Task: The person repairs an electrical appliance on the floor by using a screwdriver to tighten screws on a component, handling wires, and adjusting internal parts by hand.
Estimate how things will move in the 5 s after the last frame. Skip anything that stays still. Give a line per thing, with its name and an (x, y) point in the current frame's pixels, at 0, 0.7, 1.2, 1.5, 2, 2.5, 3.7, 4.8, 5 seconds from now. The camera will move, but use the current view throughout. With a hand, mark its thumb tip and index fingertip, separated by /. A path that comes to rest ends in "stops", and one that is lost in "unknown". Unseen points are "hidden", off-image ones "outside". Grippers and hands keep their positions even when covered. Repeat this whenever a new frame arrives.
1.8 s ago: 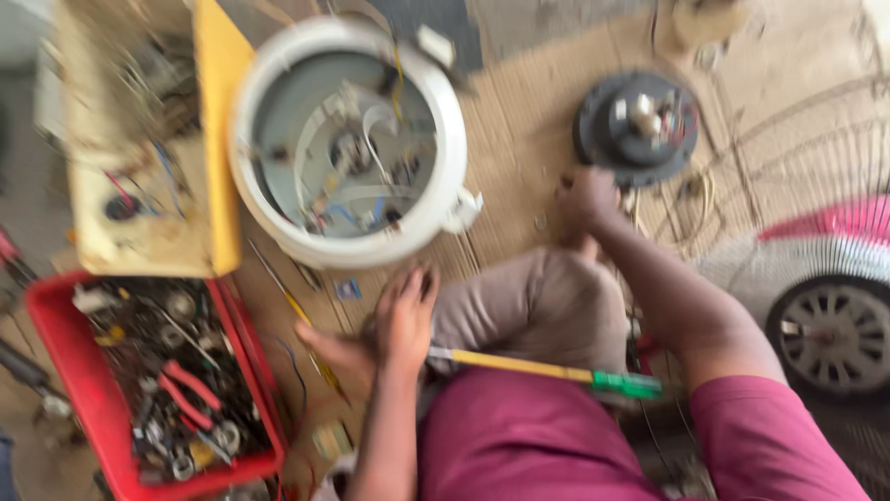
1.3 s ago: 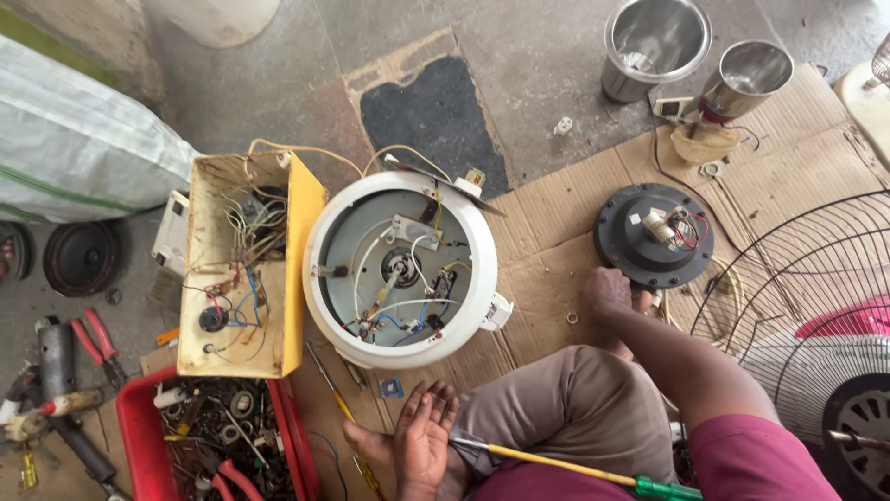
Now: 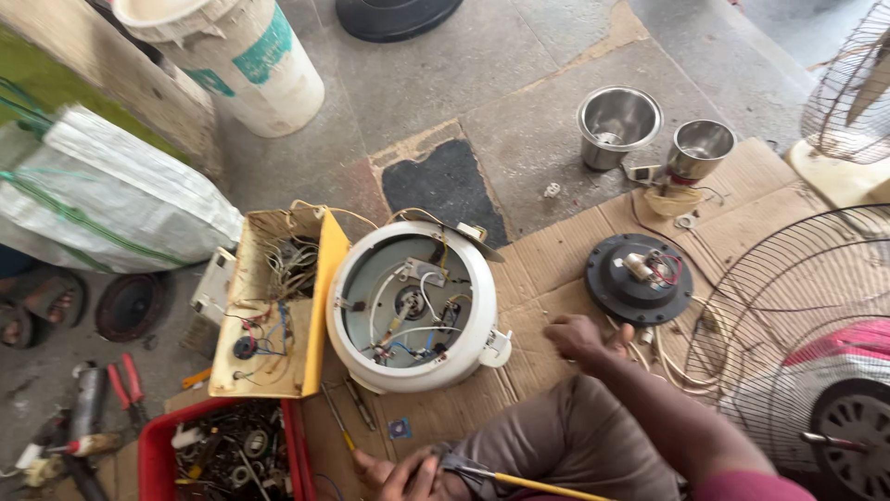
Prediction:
left hand: (423, 431)/(423, 423) (483, 422)/(489, 417) (476, 417)/(484, 417) (477, 421)/(481, 418) (482, 423)/(487, 422) (493, 434)/(500, 435) (485, 424)/(494, 416) (496, 433)/(501, 431) (494, 431)/(499, 425)
right hand: (546, 332)/(547, 331) (493, 421)/(483, 417) (490, 421)/(485, 423) (489, 424)/(486, 424) (497, 429)/(495, 427) (506, 438)/(505, 436) (497, 421)/(490, 416) (513, 436)/(504, 422) (513, 434)/(501, 423)

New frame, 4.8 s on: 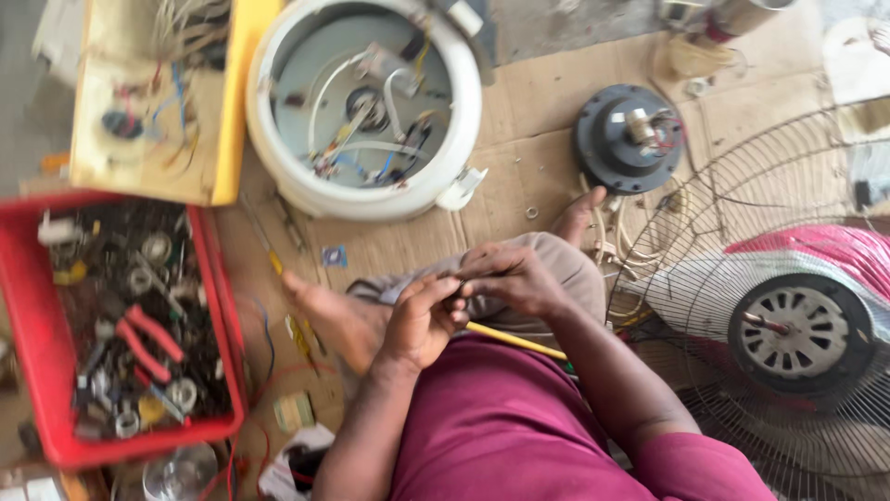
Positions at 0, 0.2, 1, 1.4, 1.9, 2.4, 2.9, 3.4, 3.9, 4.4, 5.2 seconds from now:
long screwdriver with green handle and yellow shaft: (531, 345) (531, 345) (531, 345) (531, 345) (531, 345) (531, 345) (531, 345) (531, 345) (523, 351) (690, 282) (451, 231)
small white plastic socket component: (469, 182) (469, 182) (469, 182) (469, 182) (469, 182) (471, 170) (457, 193) (459, 180) (460, 184) (458, 182) (451, 201)
left hand: (451, 284)/(457, 283) (448, 282)/(455, 277) (483, 282)/(487, 264) (436, 280)/(439, 269) (436, 244)/(438, 237) (468, 209)/(467, 198) (464, 203)/(465, 204) (452, 187)/(467, 177) (458, 191)/(461, 171) (462, 195)/(459, 178) (470, 200)/(462, 192)
right hand: (468, 290)/(461, 275) (468, 288)/(459, 276) (500, 267)/(498, 260) (535, 195)/(533, 185) (525, 196)/(528, 188) (481, 177)/(476, 171) (477, 191)/(471, 206) (568, 231)/(560, 246) (573, 392)/(582, 376) (636, 365)/(639, 342) (557, 213)/(565, 179)

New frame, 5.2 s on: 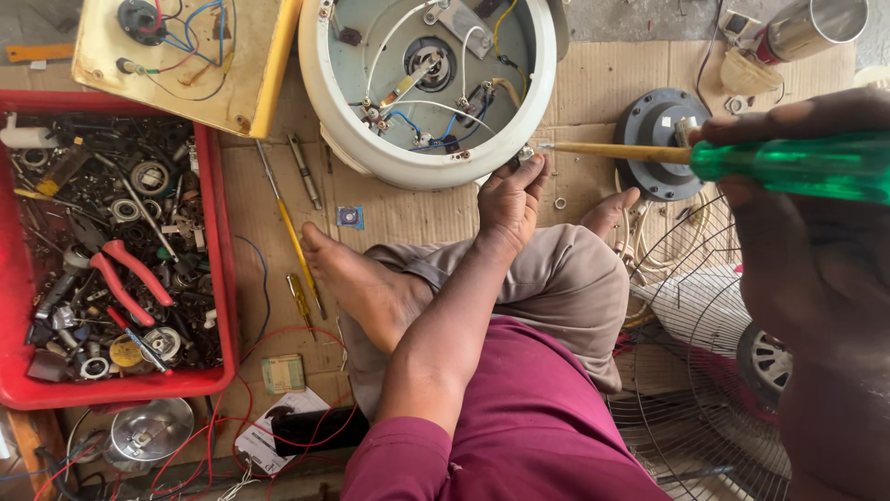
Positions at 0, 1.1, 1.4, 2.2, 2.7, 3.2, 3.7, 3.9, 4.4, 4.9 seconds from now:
long screwdriver with green handle and yellow shaft: (709, 157) (651, 205) (675, 150) (673, 155) (651, 150) (657, 153) (681, 154) (722, 147) (730, 159) (627, 319)
right hand: (746, 174)/(785, 135) (672, 283)/(731, 212) (589, 164)/(620, 134) (578, 172)/(595, 134) (584, 165)/(595, 129) (578, 176)/(589, 144) (596, 173)/(606, 148) (635, 164)/(652, 137) (644, 172)/(659, 150) (647, 351)/(619, 327)

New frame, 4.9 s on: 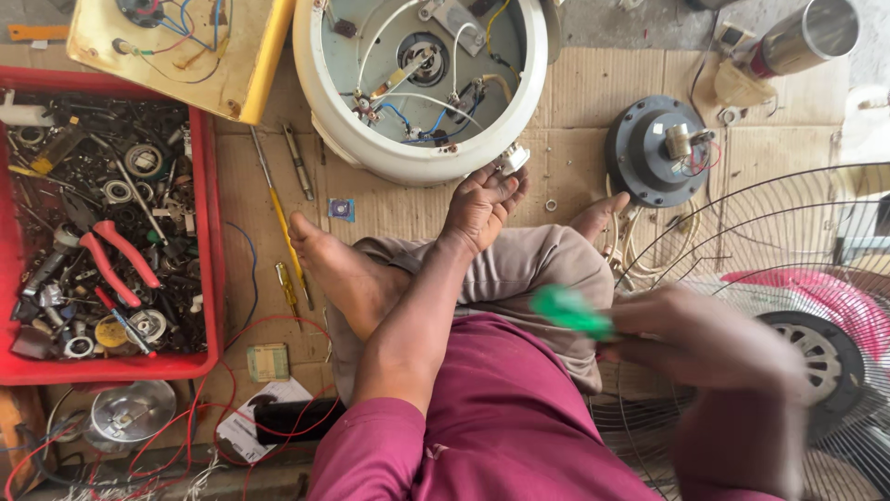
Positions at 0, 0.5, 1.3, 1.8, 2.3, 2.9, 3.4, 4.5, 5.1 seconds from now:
long screwdriver with green handle and yellow shaft: (605, 327) (523, 331) stops
small white plastic socket component: (513, 159) (531, 144) (531, 144) (531, 144) (531, 144) (531, 144) (531, 144) (511, 168) (511, 173)
left hand: (510, 181)/(507, 158) (527, 194)/(533, 182) (480, 189)/(479, 180) (478, 194)/(481, 188) (470, 205)/(472, 200) (533, 221)/(536, 223) (538, 230)/(541, 233) (490, 189)/(488, 182) (490, 181)/(489, 179)
right hand: (621, 358)/(596, 334) (573, 166)/(553, 169) (572, 150)/(577, 143) (548, 166)/(553, 165) (542, 174)/(549, 177) (543, 225)/(539, 216) (546, 240)/(540, 230) (523, 168)/(518, 157) (522, 171)/(519, 156)

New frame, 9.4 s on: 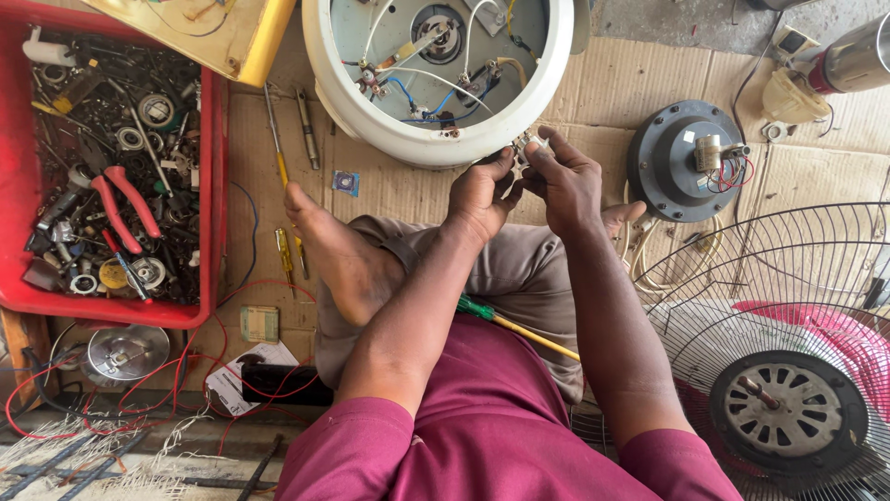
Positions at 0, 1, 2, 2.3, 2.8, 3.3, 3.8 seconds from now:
right hand: (534, 147)/(538, 130) (535, 149)/(540, 129) (527, 164)/(521, 145) (524, 162)/(520, 144) (526, 157)/(520, 145) (530, 154)/(526, 144) (527, 162)/(524, 147)

